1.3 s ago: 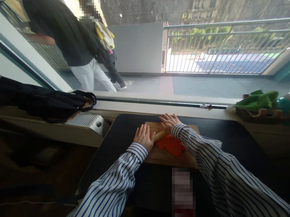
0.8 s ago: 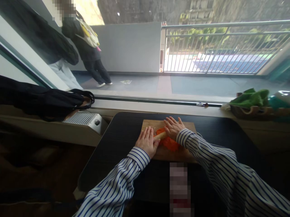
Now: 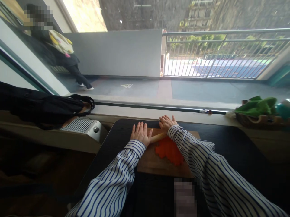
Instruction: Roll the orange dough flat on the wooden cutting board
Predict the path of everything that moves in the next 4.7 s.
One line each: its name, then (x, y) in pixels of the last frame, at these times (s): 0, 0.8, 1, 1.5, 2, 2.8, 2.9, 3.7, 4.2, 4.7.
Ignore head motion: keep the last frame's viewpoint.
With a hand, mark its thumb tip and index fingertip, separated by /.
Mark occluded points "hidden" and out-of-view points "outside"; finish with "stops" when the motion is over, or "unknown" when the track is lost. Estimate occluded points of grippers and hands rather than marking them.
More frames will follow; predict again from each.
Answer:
wooden rolling pin: (158, 137) (164, 142) (162, 139) (162, 137) (165, 143) (166, 135) (166, 134) (168, 139) (168, 137) (167, 133)
left hand: (152, 130)/(146, 124) (159, 143)/(153, 132) (157, 136)/(151, 128) (155, 133)/(151, 126) (159, 145)/(155, 136) (159, 127)/(156, 121) (159, 126)/(156, 120) (162, 137)/(156, 126) (162, 133)/(157, 123) (161, 126)/(156, 121)
right hand: (160, 122)/(159, 118) (166, 133)/(166, 126) (164, 128)/(164, 123) (164, 126)/(164, 121) (172, 141)/(172, 133) (172, 126)/(171, 121) (172, 124)/(170, 119) (174, 134)/(174, 127) (174, 130)/(174, 124) (172, 123)/(171, 120)

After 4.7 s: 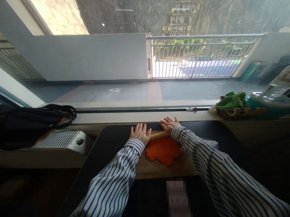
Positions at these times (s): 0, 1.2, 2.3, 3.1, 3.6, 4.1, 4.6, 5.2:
wooden rolling pin: (157, 136) (162, 149) (171, 145) (170, 142) (167, 137) (172, 144) (169, 138) (174, 147)
orange dough: (163, 150) (163, 153) (168, 151) (165, 152) (163, 151) (167, 152) (163, 152) (170, 151)
left hand: (150, 129)/(146, 124) (149, 152)/(147, 148) (162, 139)/(159, 136) (162, 133)/(160, 125) (162, 127)/(159, 120) (168, 139)/(162, 129) (165, 129)/(161, 122) (169, 146)/(164, 135)
right hand: (161, 125)/(160, 121) (174, 152)/(171, 145) (182, 142)/(182, 132) (178, 133)/(176, 126) (176, 126)/(174, 120) (180, 137)/(179, 130) (177, 128)/(176, 121) (181, 144)/(180, 135)

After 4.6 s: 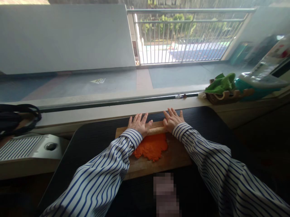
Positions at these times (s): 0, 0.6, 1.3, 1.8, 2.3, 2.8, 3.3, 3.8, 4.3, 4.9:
wooden rolling pin: (156, 130) (161, 140) (160, 139) (160, 140) (161, 142) (161, 146) (160, 144) (161, 146) (159, 143) (159, 146)
orange dough: (151, 146) (157, 145) (157, 146) (156, 145) (156, 145) (154, 141) stops
left hand: (151, 121)/(147, 114) (156, 141)/(150, 128) (156, 139)/(150, 126) (157, 146)/(150, 131) (157, 146)/(152, 133) (158, 154)/(152, 138) (158, 150)/(152, 136) (159, 157)/(153, 139) (158, 149)/(151, 134) (160, 156)/(152, 137)
right hand: (165, 119)/(164, 111) (169, 137)/(168, 127) (168, 134)/(168, 123) (169, 140)/(168, 129) (169, 140)/(167, 130) (170, 145)/(169, 134) (168, 140)/(166, 131) (169, 144)/(167, 133) (166, 137)/(164, 128) (167, 142)/(165, 132)

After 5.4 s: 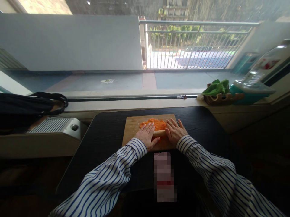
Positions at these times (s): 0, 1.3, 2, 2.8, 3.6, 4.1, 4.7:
wooden rolling pin: (160, 133) (145, 142) (167, 129) (167, 129) (159, 133) (147, 135) (143, 133)
orange dough: (156, 127) (151, 131) (151, 131) (153, 131) (151, 130) (151, 130) (149, 134)
left hand: (159, 138)/(154, 127) (130, 148)/(129, 138) (142, 132)/(139, 133) (139, 132)/(140, 131) (145, 136)/(145, 128) (139, 144)/(136, 141) (138, 141)/(135, 142)
right hand: (166, 129)/(165, 123) (160, 146)/(161, 141) (176, 138)/(176, 134) (176, 137)/(176, 134) (171, 139)/(171, 133) (159, 133)/(155, 128) (149, 125)/(150, 126)

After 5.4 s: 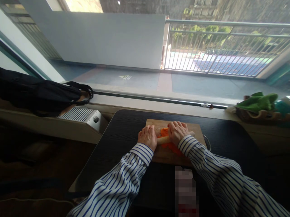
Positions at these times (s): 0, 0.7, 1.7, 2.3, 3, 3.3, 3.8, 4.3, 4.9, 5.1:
wooden rolling pin: (167, 139) (166, 136) (167, 135) (166, 134) (169, 138) (169, 137) (169, 139) (171, 144) (171, 145) (171, 146)
orange dough: (169, 142) (170, 142) (171, 142) (170, 142) (170, 142) (170, 142) (170, 141) (171, 137) stops
left hand: (154, 132)/(153, 125) (155, 126)/(153, 119) (156, 126)/(154, 120) (156, 125)/(154, 116) (158, 134)/(157, 124) (158, 132)/(156, 123) (159, 135)/(156, 124) (162, 142)/(159, 129) (162, 145)/(159, 131) (164, 150)/(161, 135)
right hand: (169, 127)/(168, 127) (169, 123)/(167, 122) (168, 123)/(167, 120) (168, 121)/(167, 116) (169, 130)/(168, 123) (168, 128)/(168, 121) (169, 130)/(169, 122) (171, 136)/(173, 127) (171, 138)/(174, 129) (172, 143)/(174, 132)

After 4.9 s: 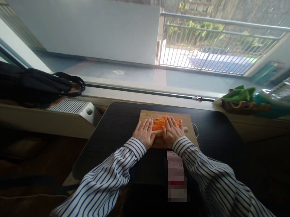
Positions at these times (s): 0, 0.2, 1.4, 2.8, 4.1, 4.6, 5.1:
wooden rolling pin: (163, 133) (163, 133) (167, 126) (167, 130) (167, 127) (167, 126) (166, 129)
left hand: (155, 132)/(153, 121) (157, 137)/(154, 125) (163, 117)/(159, 111) (160, 122)/(155, 115) (161, 116)/(158, 109) (162, 115)/(158, 109) (160, 121)/(156, 112)
right hand: (163, 126)/(166, 118) (164, 130)/(166, 121) (176, 118)/(176, 115) (175, 127)/(178, 121) (176, 122)/(177, 117) (176, 120)/(177, 114) (175, 125)/(177, 118)

